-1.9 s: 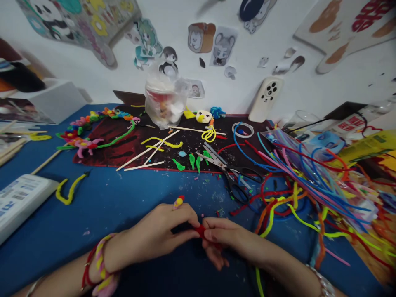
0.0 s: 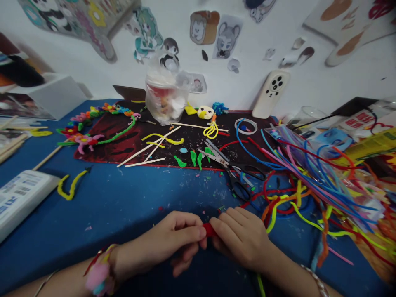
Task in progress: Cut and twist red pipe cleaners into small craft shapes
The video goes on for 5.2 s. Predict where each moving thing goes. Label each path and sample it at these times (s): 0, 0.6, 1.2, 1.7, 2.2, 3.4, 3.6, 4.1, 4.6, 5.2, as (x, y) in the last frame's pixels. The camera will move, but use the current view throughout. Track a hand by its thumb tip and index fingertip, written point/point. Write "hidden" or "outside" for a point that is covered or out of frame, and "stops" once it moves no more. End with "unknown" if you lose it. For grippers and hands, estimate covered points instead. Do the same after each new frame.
small red pipe cleaner leaf shape: (209, 230) (211, 229) (211, 228) (206, 235) (204, 236) (201, 223) (201, 221) stops
left hand: (208, 230)/(206, 249) (209, 232)/(207, 250) (208, 232)/(206, 251) (199, 235)/(198, 225) (196, 236)/(197, 226) (200, 230)/(202, 221) (199, 228)/(200, 220) (200, 227)/(200, 217) (199, 226)/(202, 208) (191, 203)/(193, 209)
right hand: (212, 231)/(211, 227) (216, 225)/(222, 236) (215, 224)/(220, 234) (210, 236)/(219, 248) (205, 243)/(214, 255) (209, 225)/(210, 224) (209, 224)/(206, 216) (209, 224)/(209, 221) (210, 223)/(212, 224) (209, 224)/(210, 225)

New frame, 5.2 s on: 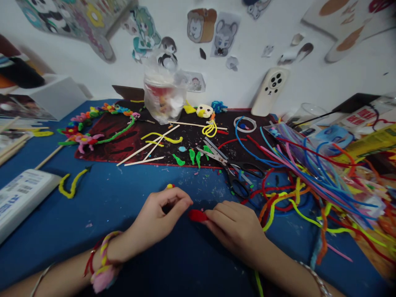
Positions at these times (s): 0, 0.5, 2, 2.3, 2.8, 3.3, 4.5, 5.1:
left hand: (189, 200)/(191, 206) (183, 193)/(182, 205) (194, 209)/(193, 214) (195, 211)/(194, 216) (197, 212)/(198, 218) (195, 214)/(193, 224) (201, 217)/(199, 225) (200, 221)/(198, 227)
right hand: (206, 221)/(207, 221) (206, 221)/(207, 221) (208, 215)/(205, 214) (209, 211)/(205, 212) (211, 213)/(207, 210) (211, 222)/(209, 223) (207, 223)/(201, 221) (207, 223)/(202, 224)

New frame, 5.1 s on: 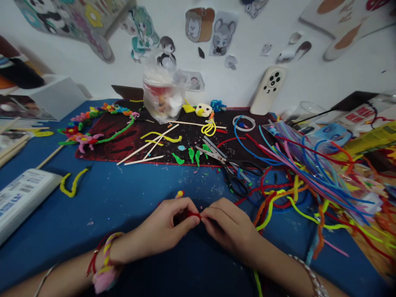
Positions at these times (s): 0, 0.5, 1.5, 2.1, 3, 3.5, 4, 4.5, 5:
small red pipe cleaner leaf shape: (195, 214) (199, 212) (199, 214) (201, 228) (198, 217) (197, 214) (199, 220) (200, 221) (202, 227)
left hand: (199, 218)/(197, 223) (199, 209)/(198, 219) (195, 219)/(200, 216) (187, 234)/(202, 232) (201, 219)/(197, 224) (198, 212)/(195, 222) (196, 216)/(196, 219) (197, 228)/(207, 210) (195, 231)/(208, 218)
right hand: (206, 220)/(201, 221) (206, 217)/(201, 212) (205, 215)/(211, 228) (198, 233)/(194, 243) (195, 229)/(198, 239) (199, 222)/(198, 229) (198, 231)/(203, 238) (202, 219)/(207, 242) (204, 232)/(203, 252)

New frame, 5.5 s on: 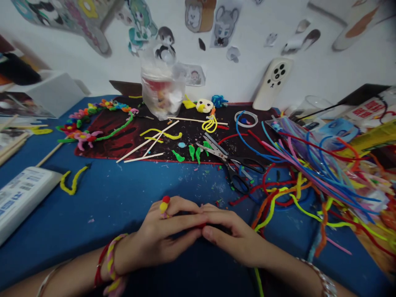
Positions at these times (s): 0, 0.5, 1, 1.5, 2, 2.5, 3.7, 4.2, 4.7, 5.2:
small red pipe cleaner leaf shape: (202, 226) (200, 220) (198, 213) (202, 219) (206, 237) (204, 224) (204, 224) (204, 210) (201, 215) (198, 224)
left hand: (195, 229)/(210, 219) (194, 221)/(203, 216) (199, 218)/(199, 213) (200, 218)/(198, 220) (204, 240)/(197, 240) (203, 225)/(198, 230) (201, 217)/(196, 231) (193, 207)/(193, 215) (196, 222)/(206, 212) (197, 234)/(207, 226)
right hand: (203, 232)/(188, 230) (201, 230)/(190, 232) (203, 218)/(196, 217) (204, 225)/(203, 227) (211, 244)/(208, 249) (207, 229)/(218, 239) (207, 228)/(200, 240) (211, 218)/(207, 233) (208, 212)/(215, 236) (200, 220)/(203, 238)

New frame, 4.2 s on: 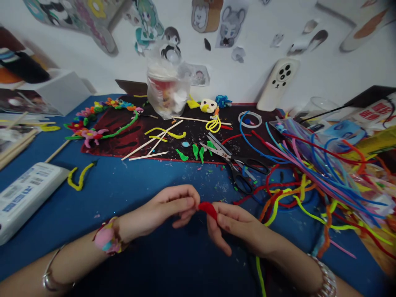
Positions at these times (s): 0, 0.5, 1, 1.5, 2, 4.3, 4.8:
small red pipe cleaner leaf shape: (208, 209) (204, 214) (202, 222) (204, 232) (201, 221) (186, 190) (186, 190)
long red pipe cleaner: (264, 187) (264, 187) (264, 187) (264, 187) (264, 187) (271, 196) (328, 152)
left hand: (197, 204)/(197, 212) (201, 219)/(210, 210) (202, 231)/(211, 224) (202, 234)/(218, 228) (200, 223)/(212, 221) unknown
right hand: (215, 216)/(212, 231) (212, 210)/(219, 234) (204, 218)/(206, 236) (207, 229)/(208, 240) (204, 222)/(211, 240) (245, 206)/(242, 204) (355, 146)/(358, 139)

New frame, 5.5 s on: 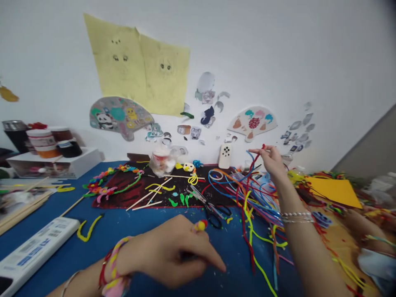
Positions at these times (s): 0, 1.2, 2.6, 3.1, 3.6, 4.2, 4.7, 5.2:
long red pipe cleaner: (254, 163) (172, 164) (202, 170) (212, 183) (214, 179) (226, 189) (231, 191) (222, 195)
left hand: (203, 262)/(227, 277) (163, 161)/(166, 156) (174, 180)/(175, 179) (184, 208)/(187, 207) (193, 205)/(190, 205) (202, 216)/(195, 224) (206, 208)/(206, 218) (210, 208)/(211, 206)
right hand: (260, 149)/(263, 150) (206, 179)/(207, 178) (235, 160)/(233, 157) (240, 158)/(237, 157) (245, 157)/(242, 157) (248, 158)/(249, 160) (251, 156)/(250, 157) (249, 155)/(247, 156)

